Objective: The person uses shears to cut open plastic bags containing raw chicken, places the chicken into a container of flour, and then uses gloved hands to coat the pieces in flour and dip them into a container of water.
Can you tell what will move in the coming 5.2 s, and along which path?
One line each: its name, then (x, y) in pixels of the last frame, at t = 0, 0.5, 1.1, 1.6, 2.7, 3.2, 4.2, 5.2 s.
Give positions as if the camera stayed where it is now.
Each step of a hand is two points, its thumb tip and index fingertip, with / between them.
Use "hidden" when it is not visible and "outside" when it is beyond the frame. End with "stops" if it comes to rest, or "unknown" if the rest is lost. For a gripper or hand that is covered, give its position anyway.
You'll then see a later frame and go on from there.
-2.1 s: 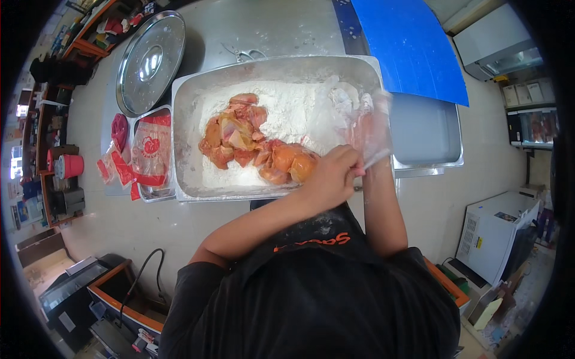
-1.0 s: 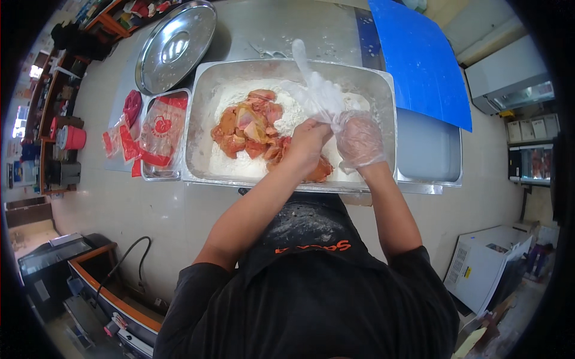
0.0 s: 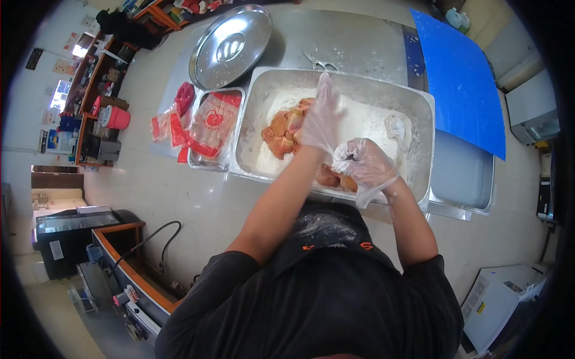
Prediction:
pile of raw chicken pieces: (292, 133) (308, 155) (328, 162) (312, 152) (308, 143) (307, 141) (317, 137) (316, 136)
left hand: (352, 115)/(337, 89) (289, 124)/(297, 114) (322, 147)/(332, 149) (295, 128)/(298, 127) (302, 126)/(304, 109) (304, 140)/(297, 119) (328, 143)/(324, 124) (295, 105)/(303, 110)
right hand: (340, 165)/(339, 163) (340, 134)/(344, 128) (335, 161)/(334, 153) (353, 126)/(363, 125) (312, 149)/(312, 129) (315, 152)/(310, 143) (332, 151)/(327, 127) (350, 105)/(348, 110)

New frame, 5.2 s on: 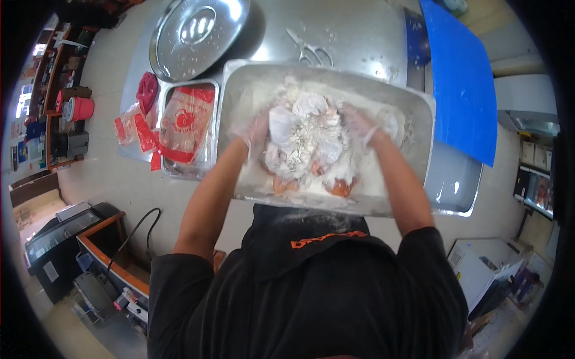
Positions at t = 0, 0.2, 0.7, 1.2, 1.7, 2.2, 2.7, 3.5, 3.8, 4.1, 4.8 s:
flour-coated chicken drumstick: (389, 122) (389, 122) (389, 122) (389, 122) (389, 122) (389, 122) (389, 122) (335, 89) (341, 103) (310, 89) (195, 106)
pile of raw chicken pieces: (305, 139) (301, 152) (304, 141) (303, 130) (308, 150) (316, 149) (320, 145) (320, 146) (333, 145) (328, 148) (321, 154)
left hand: (281, 103)/(288, 104) (270, 141)/(266, 129) (284, 151)/(276, 124) (260, 108)/(258, 95) (271, 137)/(267, 121) (303, 141)/(305, 135) (265, 103)/(248, 100) (283, 123)/(271, 118) (303, 121)/(298, 115) (296, 136)/(287, 121) (291, 138)/(291, 133)
right hand: (343, 101)/(339, 102) (344, 150)/(342, 145) (318, 155)/(316, 127) (360, 113)/(360, 110) (356, 128)/(366, 133) (325, 145)/(315, 130) (392, 133)/(399, 127) (344, 86)/(344, 80) (350, 102)/(354, 91) (318, 79)/(324, 76) (201, 87)/(206, 88)

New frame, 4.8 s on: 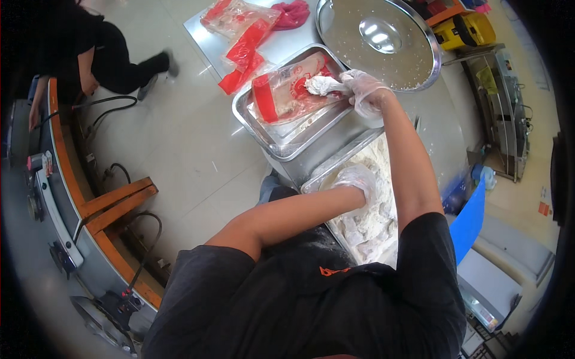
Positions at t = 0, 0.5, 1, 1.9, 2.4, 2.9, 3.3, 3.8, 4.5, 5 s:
flour-coated chicken drumstick: (324, 86) (339, 96) stops
pile of raw chicken pieces: (370, 220) (354, 208) (344, 210) (358, 203) (348, 216) (375, 213) (359, 194) (346, 211) (359, 197) (347, 216)
left hand: (363, 191)/(361, 186) (379, 150)/(363, 139) (343, 166)/(347, 159) (381, 158)/(379, 156) (355, 191)/(353, 182) (380, 206)/(384, 198) (387, 166)/(386, 164) (354, 198)/(347, 200) (370, 160)/(373, 147) (357, 194)/(352, 187)
right hand: (344, 80)/(342, 84) (397, 200)/(399, 197) (386, 223)/(386, 219) (414, 203)/(406, 196) (374, 234)/(369, 229) (385, 231)/(388, 214) (392, 191)/(391, 185) (361, 225)/(357, 215) (398, 199)/(393, 193) (366, 230)/(363, 222)

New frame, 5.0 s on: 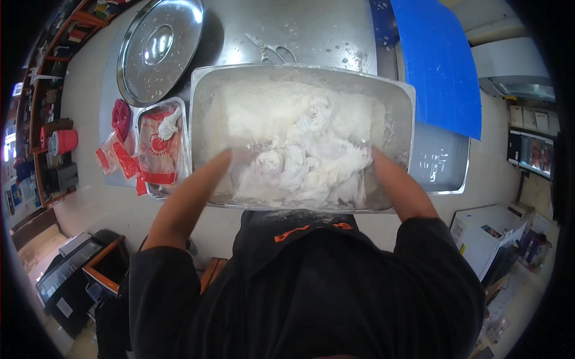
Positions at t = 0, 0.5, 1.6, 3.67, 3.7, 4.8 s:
pile of raw chicken pieces: (305, 160) (298, 145) (293, 154) (287, 143) stops
left hand: (272, 146)/(275, 140) (252, 139)/(252, 128) (279, 132)/(285, 128) (253, 110)/(249, 96) (251, 113)/(248, 97) (241, 130)/(232, 107)
right hand: (332, 153)/(329, 147) (328, 153)/(323, 129) (297, 138)/(293, 137) (316, 116)/(312, 115) (322, 116)/(318, 115) (345, 131)/(341, 115)

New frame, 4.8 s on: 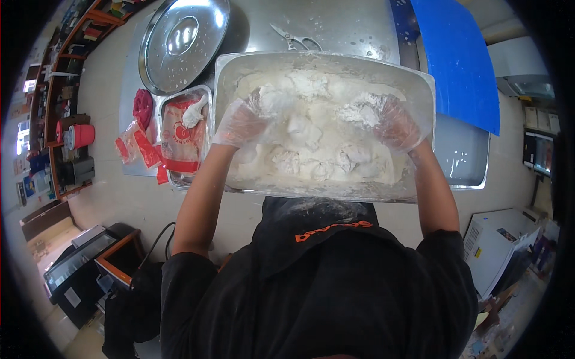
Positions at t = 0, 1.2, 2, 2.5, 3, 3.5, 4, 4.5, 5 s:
pile of raw chicken pieces: (319, 130) (314, 128) (315, 126) (326, 137) (327, 136) (346, 133) (353, 128) (354, 128) (365, 127)
left hand: (269, 116)/(260, 94) (284, 131)/(290, 119) (246, 103)/(242, 90) (290, 102)/(297, 90) (269, 134)/(263, 128) (323, 138)/(310, 136) (324, 148)/(318, 138) (307, 128)/(299, 116) (343, 121)/(338, 117)
right hand: (372, 121)/(368, 105) (366, 148)/(362, 135) (388, 138)/(389, 123) (405, 171)/(410, 154) (411, 177)/(410, 161) (403, 173)/(402, 163) (376, 167)/(375, 156) (393, 149)/(395, 146) (391, 124)/(391, 112)

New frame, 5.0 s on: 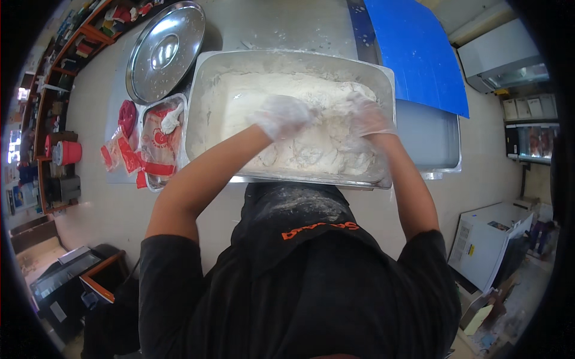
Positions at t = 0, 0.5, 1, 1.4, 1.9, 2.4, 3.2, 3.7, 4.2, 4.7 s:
pile of raw chicken pieces: (331, 127) (331, 130) (302, 129) (339, 122) (332, 112) (241, 93) (234, 93) stops
left hand: (302, 116)/(298, 114) (294, 110)/(293, 99) (267, 116)/(265, 105) (289, 95)/(290, 91) (307, 111)/(304, 104) (224, 95)/(227, 92) (278, 151)/(273, 146) (270, 134)/(269, 129) (262, 123)/(256, 114) (277, 114)/(273, 104)
right hand: (348, 113)/(348, 103) (364, 135)/(358, 113) (345, 142)/(342, 126) (349, 111)/(351, 101) (330, 103)/(335, 92) (251, 87)/(242, 85) (322, 118)/(315, 107) (301, 132)/(292, 115) (328, 122)/(324, 107) (316, 150)/(312, 144)

